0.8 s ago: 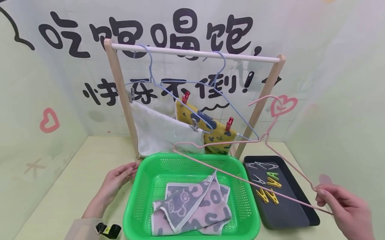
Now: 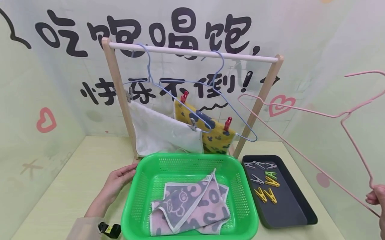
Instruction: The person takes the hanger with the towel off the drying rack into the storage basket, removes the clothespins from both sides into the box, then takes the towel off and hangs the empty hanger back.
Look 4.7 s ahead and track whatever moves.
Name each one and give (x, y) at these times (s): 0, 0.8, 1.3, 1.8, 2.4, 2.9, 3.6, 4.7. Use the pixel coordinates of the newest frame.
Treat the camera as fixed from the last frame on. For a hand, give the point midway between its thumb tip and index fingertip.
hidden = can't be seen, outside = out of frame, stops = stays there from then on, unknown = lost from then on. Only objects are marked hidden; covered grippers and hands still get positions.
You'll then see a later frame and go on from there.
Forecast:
pink wire hanger: (331, 132) (275, 100) (263, 98) (257, 102) stops
blue wire hanger: (211, 95) (211, 95) (211, 95) (211, 95) (211, 95) (211, 95) (210, 96) (238, 103)
yellow patterned towel: (212, 131) (212, 131) (212, 131) (212, 131) (212, 131) (212, 131) (212, 132) (226, 136)
red clothespin: (228, 124) (228, 124) (228, 124) (228, 124) (228, 124) (228, 124) (227, 126) (257, 135)
red clothespin: (184, 97) (184, 97) (184, 97) (184, 97) (184, 97) (184, 97) (184, 98) (203, 103)
right hand: (364, 186) (315, 137) (301, 134) (293, 136) (282, 130) (250, 121) (234, 120) (271, 127)

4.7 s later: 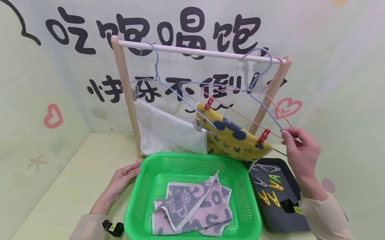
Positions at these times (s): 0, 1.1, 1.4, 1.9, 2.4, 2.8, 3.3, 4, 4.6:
blue wire hanger: (245, 104) (299, 135) (329, 123) (270, 128) (208, 147) (195, 161) (192, 165) (191, 172) (192, 173)
yellow patterned towel: (232, 137) (272, 167) (272, 157) (224, 183) (201, 188) (196, 190) (194, 191) (190, 196) (191, 196)
red clothespin: (263, 137) (320, 173) (335, 167) (290, 170) (242, 175) (227, 182) (223, 188) (224, 199) (226, 198)
red clothespin: (209, 103) (243, 135) (253, 121) (207, 145) (167, 174) (163, 185) (161, 197) (158, 220) (160, 222)
left hand: (136, 165) (137, 165) (136, 165) (136, 165) (137, 166) (136, 166) (126, 171) (122, 189) (126, 192)
right hand: (278, 130) (342, 170) (364, 164) (311, 158) (252, 163) (234, 172) (229, 176) (224, 183) (224, 181)

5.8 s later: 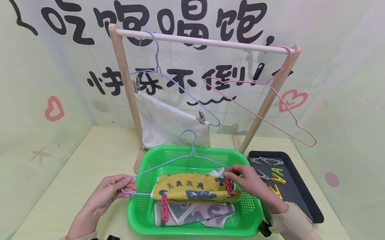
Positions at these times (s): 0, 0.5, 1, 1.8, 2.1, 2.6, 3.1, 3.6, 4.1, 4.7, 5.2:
red clothespin: (229, 186) (229, 187) (253, 167) (274, 193) (280, 199) (278, 202) (283, 211) stops
red clothespin: (165, 208) (166, 209) (165, 208) (165, 208) (165, 208) (166, 207) (166, 206) (167, 206) (168, 206) (167, 205) (174, 209)
right hand: (219, 174) (220, 175) (251, 165) (274, 200) (270, 203) (270, 206) (257, 178) (191, 202) (169, 212) (161, 215) (171, 219)

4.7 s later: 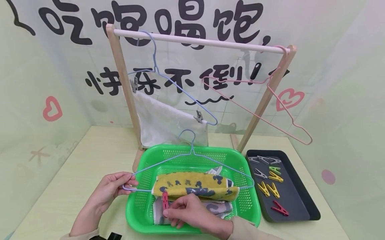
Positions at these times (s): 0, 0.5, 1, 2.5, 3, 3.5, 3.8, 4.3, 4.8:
red clothespin: (165, 203) (172, 206) (191, 197) (289, 192) (288, 196) (287, 200) stops
right hand: (160, 213) (170, 217) (186, 207) (287, 196) unknown

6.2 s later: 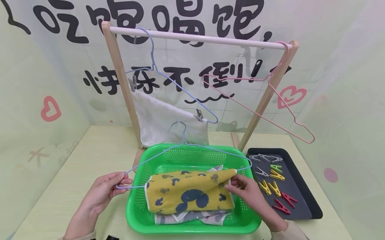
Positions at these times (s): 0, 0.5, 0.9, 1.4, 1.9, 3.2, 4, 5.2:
blue wire hanger: (184, 153) (183, 152) (178, 143) (181, 152) (179, 152) (182, 155) (204, 170) (265, 148)
yellow patterned towel: (190, 191) (191, 192) (196, 187) (192, 197) (193, 196) (195, 201) stops
left hand: (122, 175) (122, 172) (117, 170) (119, 174) (118, 174) (120, 174) (138, 182) (134, 162)
right hand: (220, 183) (215, 189) (217, 201) (224, 175) (221, 201) (246, 160) (246, 185) (320, 176)

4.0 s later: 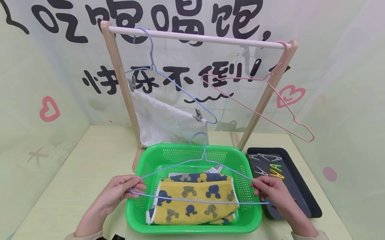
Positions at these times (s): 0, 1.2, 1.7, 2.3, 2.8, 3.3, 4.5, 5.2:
blue wire hanger: (203, 169) (265, 146) (273, 120) (284, 82) (262, 88) (245, 91) (242, 90) (242, 90)
left hand: (137, 181) (134, 161) stops
right hand: (246, 184) (319, 175) unknown

